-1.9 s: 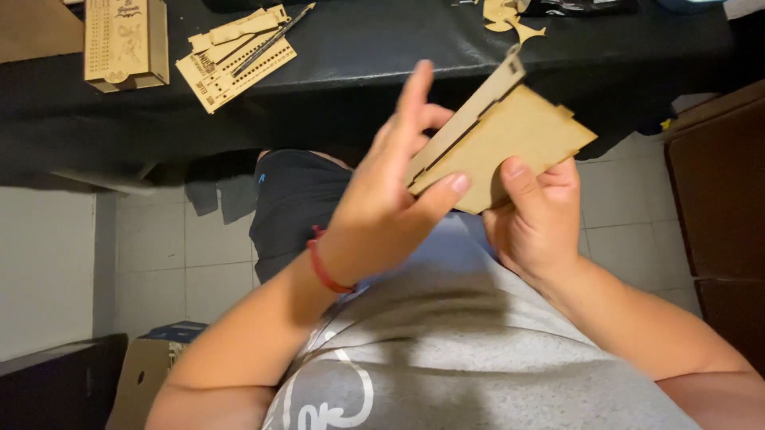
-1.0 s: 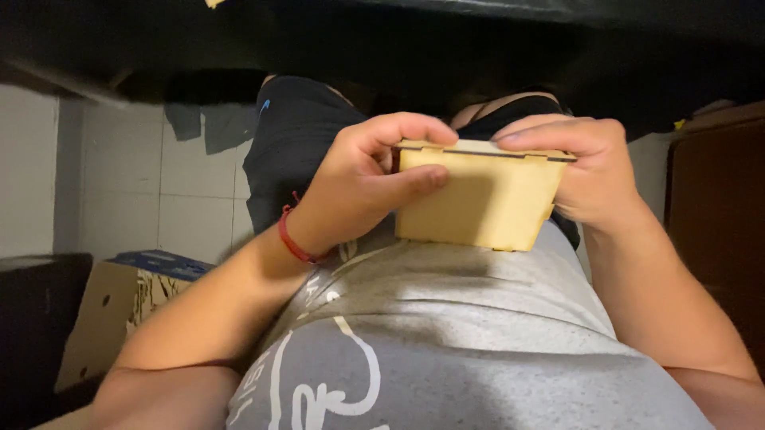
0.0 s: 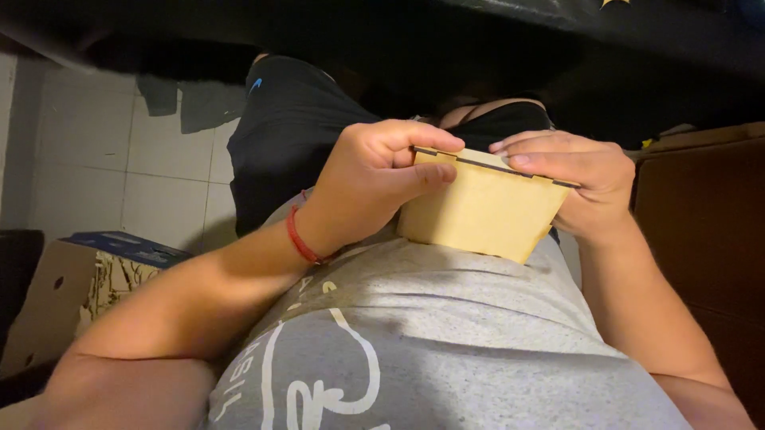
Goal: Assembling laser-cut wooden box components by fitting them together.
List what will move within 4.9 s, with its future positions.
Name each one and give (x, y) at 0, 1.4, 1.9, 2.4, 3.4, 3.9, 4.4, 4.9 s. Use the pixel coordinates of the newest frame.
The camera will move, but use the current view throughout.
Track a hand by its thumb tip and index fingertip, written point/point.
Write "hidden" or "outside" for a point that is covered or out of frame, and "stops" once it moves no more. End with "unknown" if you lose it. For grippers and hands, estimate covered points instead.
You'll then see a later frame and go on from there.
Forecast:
wooden box panel with narrow side strip: (484, 203) (484, 203) (498, 194) (544, 163) (525, 163) (509, 131) (497, 136) (503, 138)
left hand: (455, 169)/(458, 149) (454, 172)/(440, 159) (458, 192)/(431, 180) (496, 158)/(469, 152) (528, 126)/(462, 130) (532, 61)/(460, 97) (518, 72)/(454, 96) (523, 74)/(443, 90)
right hand: (529, 184)/(515, 163) (522, 188)/(514, 167) (542, 192)/(532, 165) (577, 152)/(541, 132) (574, 116)/(570, 158) (572, 60)/(512, 95) (553, 70)/(505, 102) (562, 71)/(511, 102)

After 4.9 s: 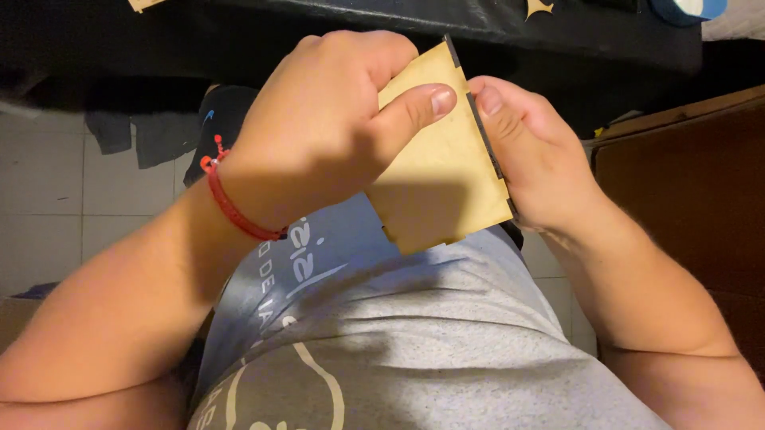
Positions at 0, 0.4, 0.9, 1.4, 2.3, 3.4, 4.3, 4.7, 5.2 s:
wooden box panel with narrow side strip: (439, 155) (449, 154) (452, 118) (450, 122) outside outside outside outside outside
left hand: (446, 96)/(375, 116) (450, 94)/(377, 117) (422, 64)/(382, 112) (420, 66)/(378, 117) (405, 12)/outside outside (356, 27)/outside (352, 14)/outside (350, 27)/outside
right hand: (481, 90)/(444, 120) (525, 73)/(451, 101) (504, 141)/(492, 88) (499, 144)/(488, 89) (452, 47)/(446, 38) outside (439, 1)/outside (436, 41)/outside (436, 17)/outside

